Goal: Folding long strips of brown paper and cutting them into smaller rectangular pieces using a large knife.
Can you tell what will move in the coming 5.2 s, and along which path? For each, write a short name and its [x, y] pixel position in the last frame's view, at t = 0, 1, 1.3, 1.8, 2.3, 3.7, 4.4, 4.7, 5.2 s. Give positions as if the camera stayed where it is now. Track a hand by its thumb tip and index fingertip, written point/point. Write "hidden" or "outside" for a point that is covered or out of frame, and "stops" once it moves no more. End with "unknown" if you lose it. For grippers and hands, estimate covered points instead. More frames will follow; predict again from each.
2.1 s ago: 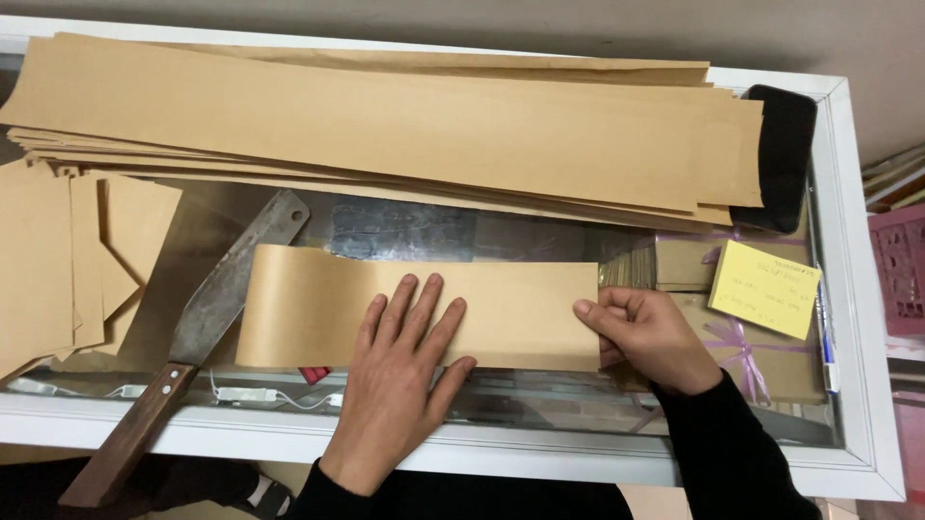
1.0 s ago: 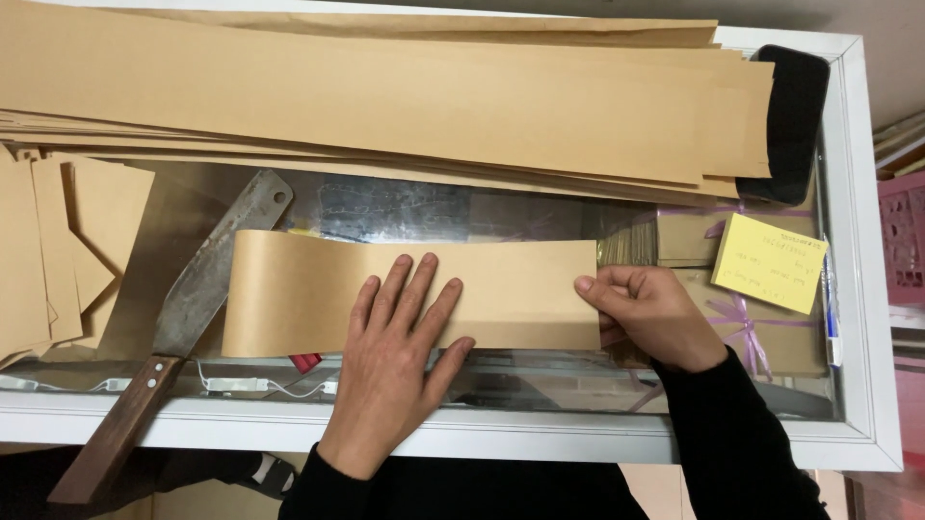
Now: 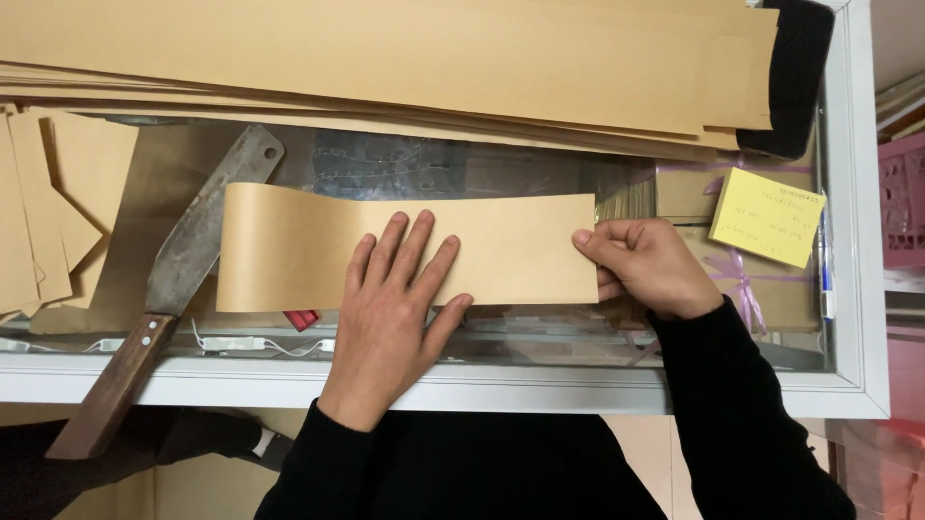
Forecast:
red lighter: [299, 316] [299, 316] [299, 316] [299, 316] [299, 316] [299, 316] [299, 316] [299, 316] [267, 271]
brown paper strip: [412, 250] [411, 248] [412, 250] [414, 249] [414, 250] [543, 246] [526, 252] [520, 249] [517, 250]
left hand: [469, 296]/[456, 242] [468, 296]/[455, 240] [469, 296]/[456, 239] [470, 297]/[457, 238] [470, 297]/[457, 240] [370, 286]/[364, 225] [368, 288]/[357, 221] [335, 271]/[315, 209] [277, 293]/[227, 233]
right hand: [574, 236]/[585, 260] [573, 234]/[585, 260] [572, 233]/[583, 261] [573, 235]/[589, 263] [574, 237]/[582, 262] [691, 235]/[724, 280] [430, 268]/[419, 240] [357, 274]/[362, 240] [357, 277]/[361, 254]

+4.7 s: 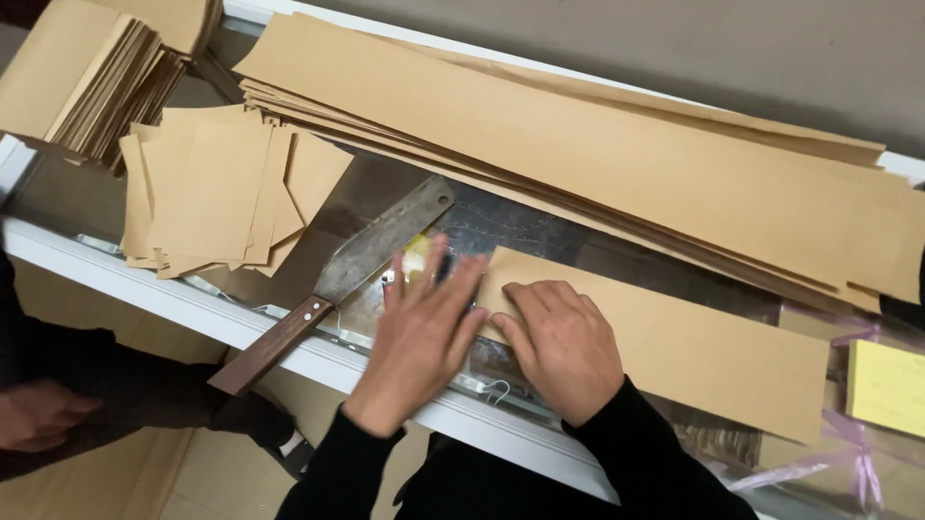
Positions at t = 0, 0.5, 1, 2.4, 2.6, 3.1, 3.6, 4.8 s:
red lighter: [390, 293] [423, 294] [462, 279] [465, 306] [456, 325] [456, 334] [442, 305] hidden
brown paper strip: [650, 344] [650, 344] [650, 340] [648, 339] [646, 339] [651, 343] [637, 381] [603, 387]
left hand: [492, 313]/[488, 259] [427, 315]/[409, 256] [479, 285]/[477, 264] [462, 320]/[466, 305] [449, 339]/[458, 322] [451, 351]/[462, 325] [466, 318]/[454, 271] [477, 302]/[477, 301]
right hand: [497, 321]/[505, 293] [499, 322]/[503, 304] [495, 326]/[498, 304] [489, 333]/[499, 304] [490, 336]/[498, 305] [509, 330]/[508, 296] [531, 326]/[575, 267] [551, 361]/[576, 373]

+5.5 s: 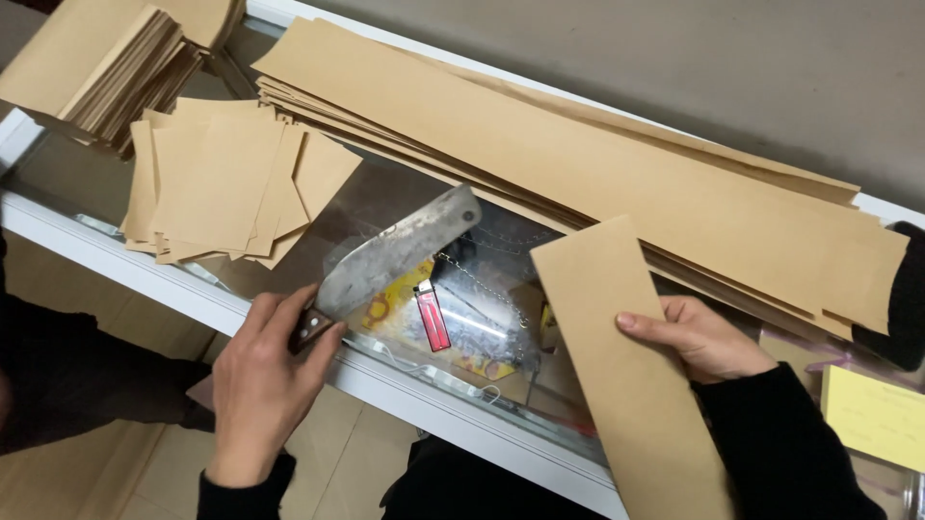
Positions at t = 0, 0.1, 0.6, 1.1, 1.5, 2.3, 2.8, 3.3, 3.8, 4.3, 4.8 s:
large knife with wooden handle: [347, 289] [358, 299] [402, 322] [404, 321] [405, 321] [486, 308] [436, 325] [484, 325] [431, 329] [489, 333] [454, 334]
brown paper strip: [636, 376] [641, 373] [657, 376] [653, 377] [652, 374] [611, 389] [642, 387] [610, 398] [641, 402] [611, 416] [645, 422]
left hand: [340, 331]/[312, 285] [361, 342]/[325, 302] [402, 357]/[374, 313] [406, 354]/[378, 313] [406, 356]/[378, 311] [487, 337]/[457, 301] [437, 358]/[409, 312] [484, 355]/[456, 310] [427, 364]/[399, 313] [496, 361]/[469, 312] [445, 368]/[423, 318]
right hand: [622, 324]/[609, 331] [631, 317]/[617, 331] [654, 308]/[642, 323] [650, 309]/[646, 327] [649, 307]/[631, 313] [598, 336]/[585, 345] [627, 336]/[620, 347] [600, 350]/[589, 361] [630, 354]/[621, 366] [594, 371]/[583, 381] [628, 380]/[621, 391]

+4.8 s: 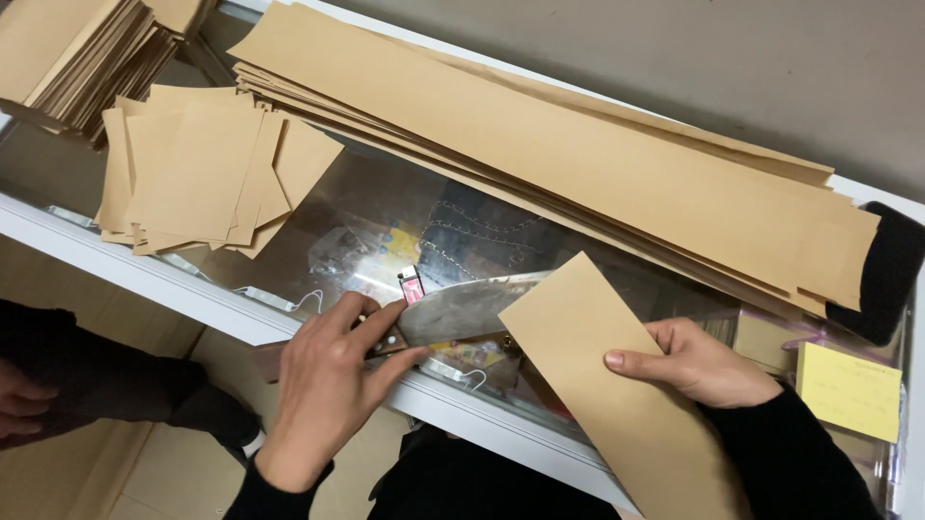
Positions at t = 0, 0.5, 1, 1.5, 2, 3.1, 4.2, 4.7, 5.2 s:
large knife with wooden handle: [434, 318] [469, 322] [420, 311] [302, 248] [317, 227] stops
brown paper strip: [624, 402] [593, 413] [597, 412] [610, 355] [620, 309] [444, 280] [554, 331] stops
left hand: [425, 352]/[403, 303] [470, 357]/[446, 306] [416, 347]/[391, 302] [317, 279]/[271, 262] [425, 279]/[414, 243] [331, 239]/[307, 225] [616, 403]/[593, 327] [503, 335]/[506, 283] [504, 333]/[506, 282]
right hand: [608, 361]/[601, 372] [579, 380]/[567, 384] [585, 383]/[575, 393] [578, 304]/[578, 306] [614, 247]/[599, 247] [616, 362]/[611, 369] [611, 346]/[611, 361] [615, 347]/[628, 371] [617, 347]/[622, 371]

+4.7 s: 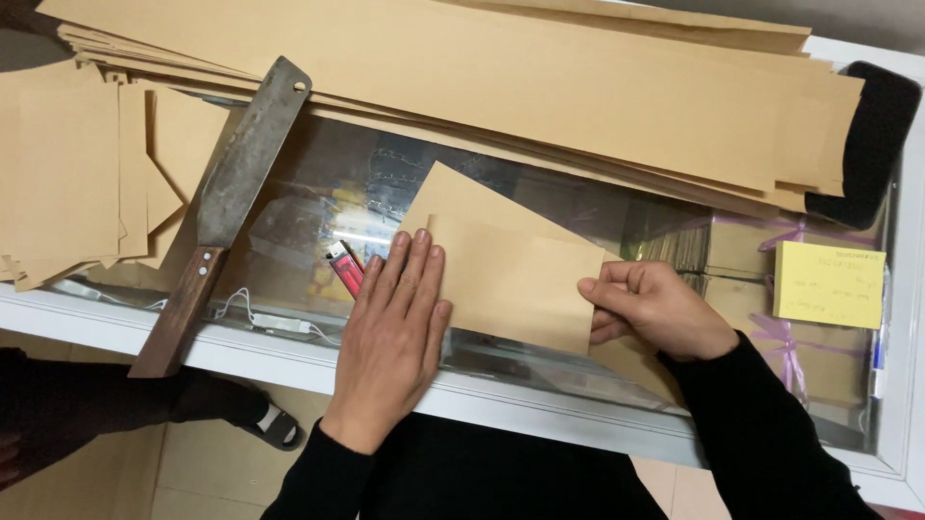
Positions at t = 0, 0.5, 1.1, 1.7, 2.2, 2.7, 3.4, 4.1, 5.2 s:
red lighter: [347, 270] [347, 270] [347, 270] [347, 270] [347, 270] [347, 270] [367, 250] [401, 190] [384, 283]
brown paper strip: [506, 286] [505, 285] [507, 285] [506, 286] [504, 291] [491, 288] [486, 283] [490, 277] [487, 286]
left hand: [448, 306]/[440, 246] [449, 303]/[441, 244] [451, 302]/[443, 244] [448, 302]/[441, 244] [443, 308]/[436, 247] [416, 292]/[408, 242] [381, 273]/[371, 236] [401, 206]/[404, 187] [392, 297]/[393, 272]
right hand: [580, 287]/[596, 309] [582, 286]/[590, 310] [582, 287]/[591, 312] [582, 286]/[591, 310] [586, 253]/[581, 243] [448, 295]/[445, 262] [411, 326]/[419, 275] [409, 324]/[423, 272] [430, 326]/[439, 278]

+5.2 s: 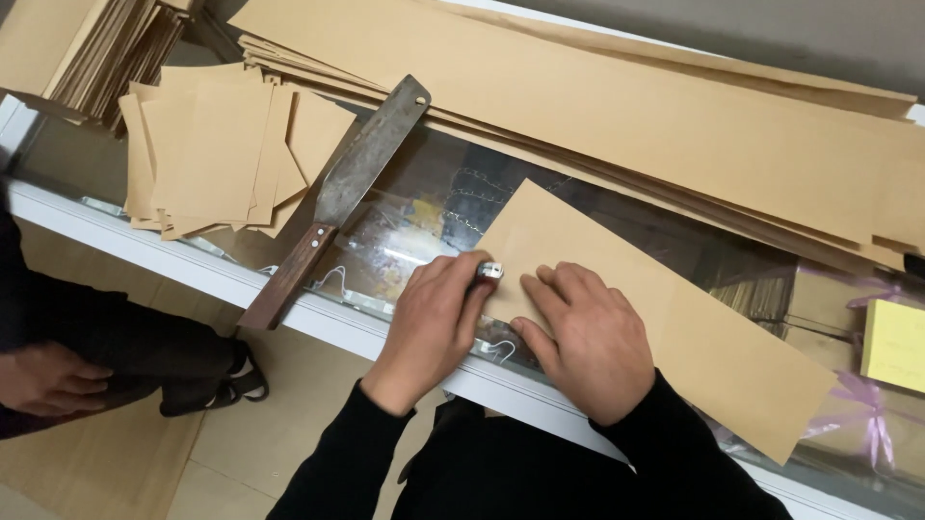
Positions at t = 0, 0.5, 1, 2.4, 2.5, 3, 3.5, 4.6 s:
large knife with wooden handle: [340, 201] [340, 201] [340, 201] [341, 199] [353, 199] [455, 259] [460, 263] [537, 253]
red lighter: [487, 273] [446, 286] [446, 300] [455, 302] [455, 302] [455, 302] [455, 302] hidden
brown paper strip: [572, 296] [576, 295] [580, 314] [655, 284] [666, 281] [706, 272] [705, 274] [648, 298]
left hand: [489, 288]/[493, 266] [452, 306]/[446, 247] [467, 297]/[459, 249] [335, 248]/[306, 195] [346, 255]/[312, 195] [452, 294]/[433, 247] [453, 297]/[434, 248] [533, 286]/[511, 237]
right hand: [515, 324]/[526, 283] [546, 293]/[581, 220] [568, 274]/[585, 270] [672, 288]/[645, 300] [679, 285]/[656, 293] [720, 277]/[693, 287] [722, 279]/[694, 289] [660, 306]/[641, 307]

